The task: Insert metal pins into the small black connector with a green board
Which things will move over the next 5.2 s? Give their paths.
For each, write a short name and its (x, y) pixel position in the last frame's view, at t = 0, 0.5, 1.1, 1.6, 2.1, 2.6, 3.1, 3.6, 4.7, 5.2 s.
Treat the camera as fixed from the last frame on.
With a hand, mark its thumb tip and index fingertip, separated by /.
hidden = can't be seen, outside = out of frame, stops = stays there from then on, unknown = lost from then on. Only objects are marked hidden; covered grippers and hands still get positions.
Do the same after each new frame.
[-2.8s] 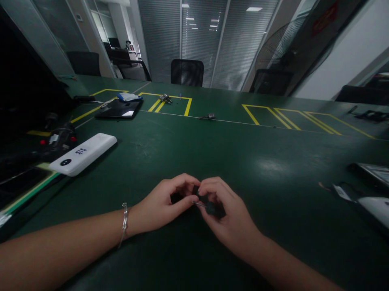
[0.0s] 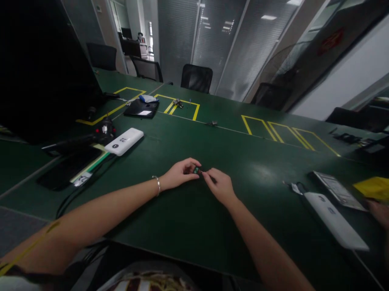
left hand: (199, 178)/(201, 168) (193, 176)/(199, 171) (193, 177)/(199, 172) (194, 179)/(199, 173) (194, 179)/(199, 173) (194, 179)/(200, 174) (194, 178)/(199, 173) (194, 178)/(199, 173) (195, 177)/(199, 171) (195, 171)/(199, 169)

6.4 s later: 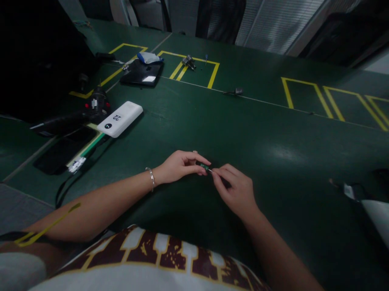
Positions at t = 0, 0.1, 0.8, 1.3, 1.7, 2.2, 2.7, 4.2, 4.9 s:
small dark screwdriver with metal tip: (221, 177) (221, 178) (221, 177) (223, 178) (221, 180) (225, 179) (224, 180) (224, 180) (231, 175)
left hand: (205, 172)/(211, 164) (205, 174)/(211, 166) (206, 170)/(206, 164) (205, 171)/(214, 161) (204, 171)/(208, 160) (207, 175)/(208, 167) (207, 175)/(212, 168) (208, 176)/(215, 173) (210, 177)/(213, 181)
right hand: (215, 175)/(210, 175) (214, 175)/(209, 176) (214, 174)/(205, 172) (215, 174)/(207, 171) (214, 177)/(208, 177) (218, 175)/(213, 179) (216, 175)/(213, 181) (215, 174)/(210, 180) (223, 170)/(216, 174)

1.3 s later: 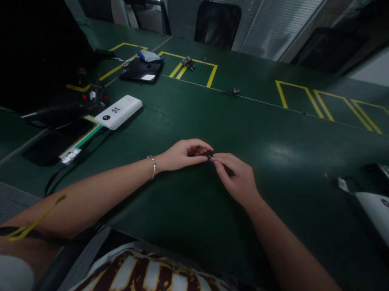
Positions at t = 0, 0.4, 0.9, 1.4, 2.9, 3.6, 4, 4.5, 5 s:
small dark screwdriver with metal tip: (224, 167) (222, 169) (226, 168) (225, 170) (225, 171) (232, 165) (231, 153) (221, 163) (230, 161)
left hand: (206, 161)/(215, 151) (205, 161)/(209, 150) (209, 164)/(209, 157) (209, 164)/(214, 157) (210, 165)/(216, 161) (211, 167)/(214, 172) (210, 164)/(222, 164) (213, 179)/(210, 161) (209, 165)/(219, 151)
right hand: (216, 163)/(208, 161) (215, 166)/(208, 167) (219, 165)/(214, 170) (217, 165)/(214, 172) (215, 164)/(211, 171) (224, 159)/(217, 164) (221, 152)/(216, 154) (217, 168)/(213, 159) (221, 162)/(221, 156)

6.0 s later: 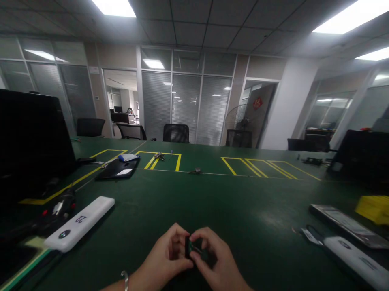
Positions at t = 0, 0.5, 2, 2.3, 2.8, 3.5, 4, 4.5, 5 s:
small dark screwdriver with metal tip: (203, 253) (203, 258) (204, 251) (204, 252) (204, 255) (204, 257) (201, 264) (203, 256) (204, 254)
left hand: (194, 268)/(188, 244) (194, 258)/(193, 248) (186, 243)/(194, 240) (185, 244)/(192, 241) (188, 252)/(193, 245) (188, 251)/(191, 245) (187, 248)/(192, 240) (189, 258)/(190, 244) (188, 250)/(183, 239)
right hand: (197, 259)/(191, 245) (195, 261)/(189, 249) (195, 246)/(195, 259) (196, 246)/(197, 260) (195, 250)/(196, 263) (194, 252)/(196, 264) (190, 268)/(186, 262) (193, 257)/(191, 257) (194, 254)/(192, 259)

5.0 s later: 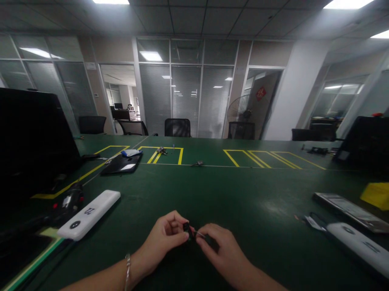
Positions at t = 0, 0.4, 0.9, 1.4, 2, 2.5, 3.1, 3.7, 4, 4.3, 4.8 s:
small black connector with green board: (188, 230) (188, 227) (189, 232) (188, 234) (189, 238) (187, 233) (190, 237) (191, 238) (187, 232) (186, 230) (189, 236)
left hand: (192, 236)/(188, 227) (191, 232)/(191, 219) (192, 237)/(191, 230) (194, 241)/(199, 235) (195, 243)/(201, 240) (192, 237)/(195, 233) (192, 231)/(198, 230) (194, 250)/(195, 232) (192, 240)/(186, 231) (191, 238)/(189, 229) (192, 243)/(195, 233)
right hand: (199, 240)/(197, 244) (201, 234)/(199, 243) (200, 234)/(200, 245) (200, 240)/(200, 248) (200, 241)/(202, 252) (200, 238)/(201, 249) (198, 245)/(192, 246) (202, 234)/(195, 237) (202, 236)/(197, 242) (201, 238)/(197, 245) (200, 238)/(198, 250)

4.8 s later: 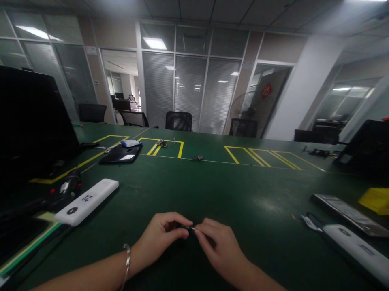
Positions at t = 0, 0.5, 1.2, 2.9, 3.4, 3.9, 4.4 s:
small black connector with green board: (186, 229) (187, 230) (189, 225) (184, 239) (184, 241) (186, 237) (189, 234)
small dark screwdriver with metal tip: (206, 237) (206, 236) (206, 231) (199, 238) (197, 240) (202, 237) (201, 231)
left hand: (189, 235)/(192, 226) (189, 236)/(193, 226) (187, 224)/(191, 225) unknown
right hand: (197, 232)/(195, 242) (196, 231)/(195, 242) (198, 226)/(194, 235) (196, 245)/(187, 235) (196, 247)/(184, 232) (197, 244)/(191, 235) (198, 235)/(194, 230)

